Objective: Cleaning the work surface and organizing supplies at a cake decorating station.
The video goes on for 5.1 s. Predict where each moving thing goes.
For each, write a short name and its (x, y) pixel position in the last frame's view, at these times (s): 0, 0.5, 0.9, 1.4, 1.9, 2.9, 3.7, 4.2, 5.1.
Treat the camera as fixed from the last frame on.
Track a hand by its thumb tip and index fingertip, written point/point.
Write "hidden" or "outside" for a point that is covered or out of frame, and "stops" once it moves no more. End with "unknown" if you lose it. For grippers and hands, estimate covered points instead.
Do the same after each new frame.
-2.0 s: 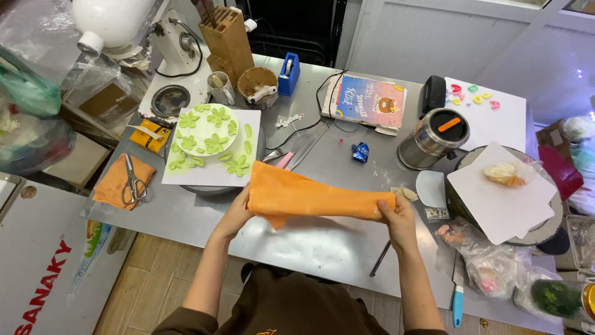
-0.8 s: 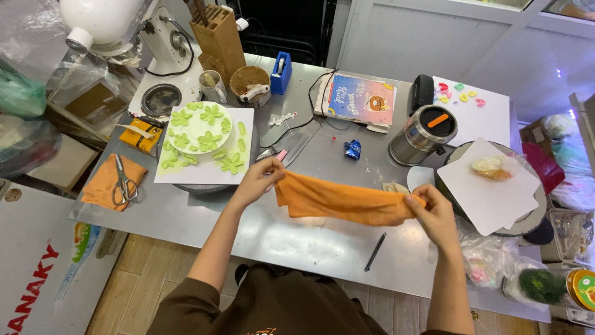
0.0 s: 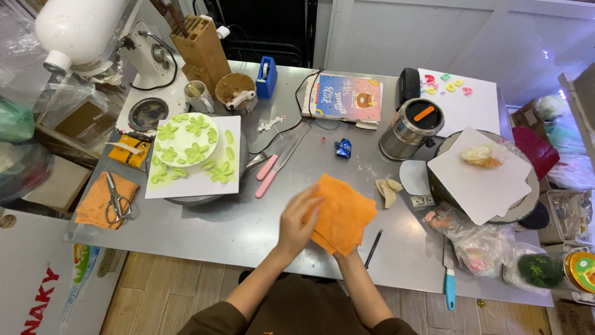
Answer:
orange wiping cloth: (342, 214) (322, 227) (298, 222) (321, 226) (298, 193) (356, 200) (347, 157) (322, 246) (215, 215)
black pen: (374, 248) (374, 248) (374, 248) (374, 248) (374, 243) (404, 225) stops
left hand: (316, 211)/(320, 197) (321, 228)/(327, 204) (297, 214)/(309, 200) (321, 219)/(324, 211) (299, 197)/(306, 199) (371, 217)/(376, 204) (362, 168)/(363, 153) (331, 263)/(338, 246) (232, 219)/(231, 203)
right hand: (357, 212)/(337, 195) (320, 212)/(308, 206) (293, 225)/(301, 190) (310, 215)/(332, 193) (350, 258)/(362, 241) (384, 207)/(394, 194) (383, 215)/(391, 197) (385, 217)/(393, 201) (294, 259)/(293, 244)

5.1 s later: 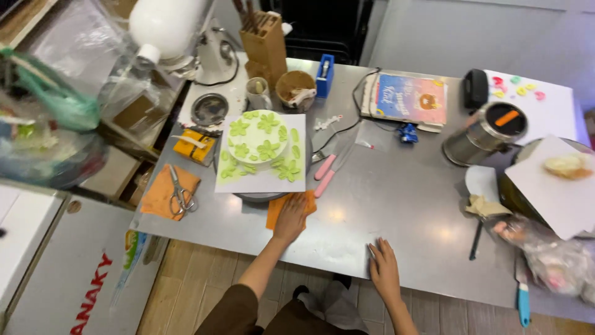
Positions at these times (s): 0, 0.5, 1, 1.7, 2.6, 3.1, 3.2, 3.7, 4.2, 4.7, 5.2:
orange wiping cloth: (290, 209) (373, 221) (393, 185) (455, 259) (408, 198) (310, 252) (264, 240) (363, 256) (408, 206) (406, 211) (406, 211)
black pen: (476, 240) (476, 240) (476, 240) (476, 240) (476, 240) (476, 240) (476, 240) (476, 240) (476, 240) (455, 197) (438, 227)
blue-handled spatula: (522, 290) (522, 290) (524, 282) (501, 311) outside (449, 250) (436, 228) (424, 182) stops
crumpled beige rag: (486, 207) (486, 207) (486, 207) (486, 207) (486, 207) (486, 207) (486, 207) (471, 181) (508, 261) (509, 269) (509, 269)
white plastic scraper: (481, 181) (481, 181) (481, 181) (481, 181) (481, 181) (481, 181) (481, 181) (481, 181) (481, 181) (462, 204) (456, 221)
left hand: (307, 214)/(305, 198) (396, 233)/(399, 214) (426, 196)/(429, 179) (490, 275)/(500, 255) (444, 206)/(446, 190) (338, 266)/(345, 246) (290, 257)/(288, 238) (399, 266)/(396, 244) (461, 208)/(459, 193) (478, 243)/(479, 219) (369, 177)/(374, 162)
right hand: (371, 258)/(369, 243) outside/(474, 325) (528, 308)/(540, 286) (515, 318)/(512, 319) outside (464, 262)/(470, 253) (453, 242)/(456, 231) (451, 200)/(461, 182) (517, 280)/(530, 265) (516, 294)/(523, 282) (442, 249)/(463, 218)

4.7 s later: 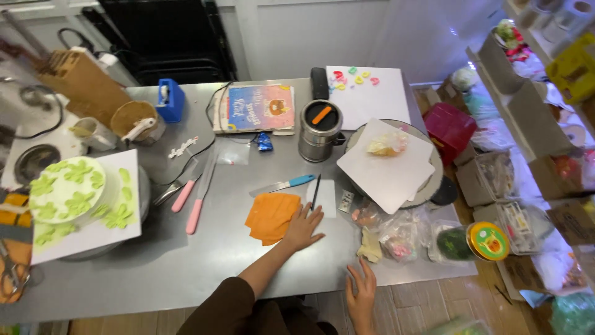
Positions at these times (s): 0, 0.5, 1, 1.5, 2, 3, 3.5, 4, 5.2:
black pen: (315, 192) (298, 226) (294, 226) (286, 208) stops
white plastic scraper: (322, 196) (306, 218) (299, 231) (308, 225) (341, 195) (373, 177) stops
clear plastic scraper: (232, 152) (232, 152) (232, 149) (248, 200) hidden hidden hidden hidden hidden
long pink-handled spatula: (201, 195) (201, 195) (201, 195) (201, 195) (201, 195) (225, 218) (215, 221) (218, 225) (298, 219)
short pink-handled spatula: (189, 184) (189, 184) (189, 184) (189, 184) (189, 184) (240, 248) (285, 252) (234, 229) (305, 242)
steel-handled knife: (169, 192) (169, 192) (169, 192) (169, 192) (169, 192) (169, 192) (179, 191) (188, 208) (295, 213)
left hand: (324, 235)/(322, 212) (216, 197)/(217, 181) (238, 163)/(247, 154) (230, 185)/(233, 170) (242, 199)/(231, 179) (224, 243)/(219, 230) (200, 194)/(197, 181) (181, 209)/(175, 198) (243, 255)/(247, 241)
right hand: (347, 278)/(349, 265) (289, 252)/(301, 217) (288, 252)/(292, 221) (316, 226)/(322, 214) (353, 198)/(368, 191) (226, 262)/(239, 240) (272, 266)/(273, 273) (207, 250)/(227, 245) (289, 260)/(306, 236)

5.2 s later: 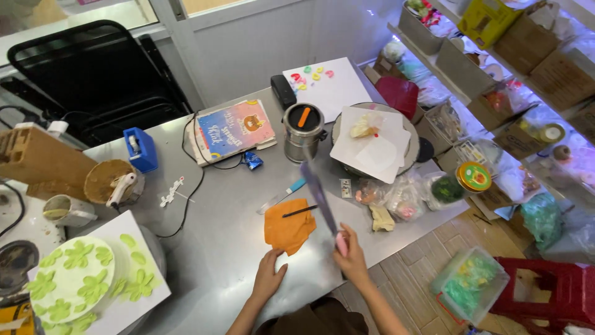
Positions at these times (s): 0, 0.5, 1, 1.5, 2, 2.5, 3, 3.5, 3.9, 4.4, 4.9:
orange wiping cloth: (289, 226) (289, 226) (289, 221) (295, 241) (292, 266) (300, 263) (343, 252) (392, 209) (255, 249) (335, 289) (258, 268)
black pen: (299, 211) (299, 211) (299, 211) (307, 232) (236, 241) (212, 240) stops
crumpled beige rag: (381, 219) (381, 219) (381, 219) (349, 213) (297, 202) stops
long pink-handled spatula: (325, 214) (390, 144) (386, 152) stops
short pink-handled spatula: (337, 232) (400, 151) (396, 166) stops
steel-handled knife: (321, 209) (355, 192) (380, 179) stops
large clear bag of decorations: (405, 199) (405, 199) (405, 199) (405, 199) (405, 199) (411, 194) (419, 243) (414, 302) (401, 294) outside outside
small zip bag of figurines: (367, 195) (367, 195) (367, 195) (367, 195) (367, 195) (367, 195) (396, 262) (387, 319) (381, 312) outside outside
left hand: (287, 266)/(284, 253) (299, 253)/(291, 233) (312, 227)/(301, 205) (313, 251)/(308, 230) (259, 255)/(240, 244) (328, 272)/(321, 243) (369, 269)/(369, 239) (413, 221)/(416, 203) (278, 248)/(268, 229) (359, 307)/(359, 281) (333, 285)/(320, 268)
right hand: (336, 251)/(343, 224) (387, 167)/(401, 164) (417, 183)/(422, 180) (355, 219)/(357, 212) (351, 213)/(350, 202) (385, 194)/(414, 185) (429, 255)/(434, 254) (427, 318)/(430, 320) (417, 307)/(422, 311) outside outside

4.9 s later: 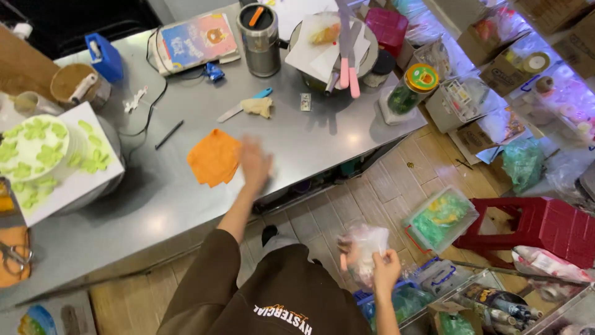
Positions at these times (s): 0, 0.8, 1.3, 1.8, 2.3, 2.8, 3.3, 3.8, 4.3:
large clear bag of decorations: (368, 251) (282, 199) hidden hidden hidden hidden hidden hidden hidden
small zip bag of figurines: (346, 253) (244, 266) (233, 279) (322, 219) (380, 175) (392, 168) (524, 318) hidden hidden
left hand: (271, 156)/(259, 139) (248, 262)/(238, 256) (232, 272)/(220, 270) (314, 228)/(313, 214) (388, 183)/(378, 154) (408, 155)/(406, 160) (424, 206)/(423, 194) (433, 225)/(429, 209) (247, 153)/(233, 144)
right hand: (376, 253)/(380, 257) (276, 198)/(275, 191) (256, 187)/(256, 177) (322, 246)/(327, 216) (396, 186)/(389, 180) (412, 173)/(427, 160) (528, 320)/(526, 317) (491, 284)/(506, 297) (366, 164)/(376, 149)

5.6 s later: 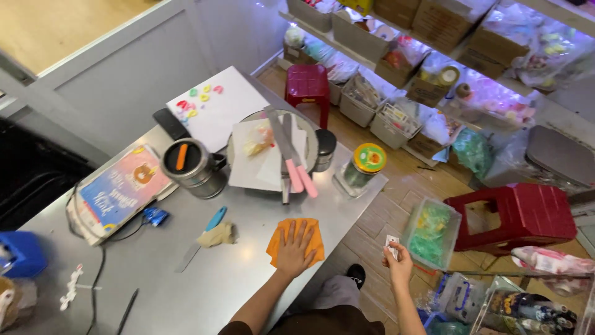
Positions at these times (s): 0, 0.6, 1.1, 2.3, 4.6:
orange wiping cloth: (296, 244) (345, 189) hidden hidden hidden
small printed packet: (392, 246) (391, 145) (433, 76) hidden hidden
jar with yellow-green lid: (363, 167) (365, 171) (388, 126) outside outside
jar with black lid: (323, 149) (323, 149) (323, 149) hidden (416, 13)
left hand: (316, 251)/(311, 228) (397, 173)/(361, 158) (422, 124)/(409, 105) outside unknown
right hand: (386, 248)/(389, 243) (406, 179)/(400, 140) (448, 72)/(445, 60) outside outside

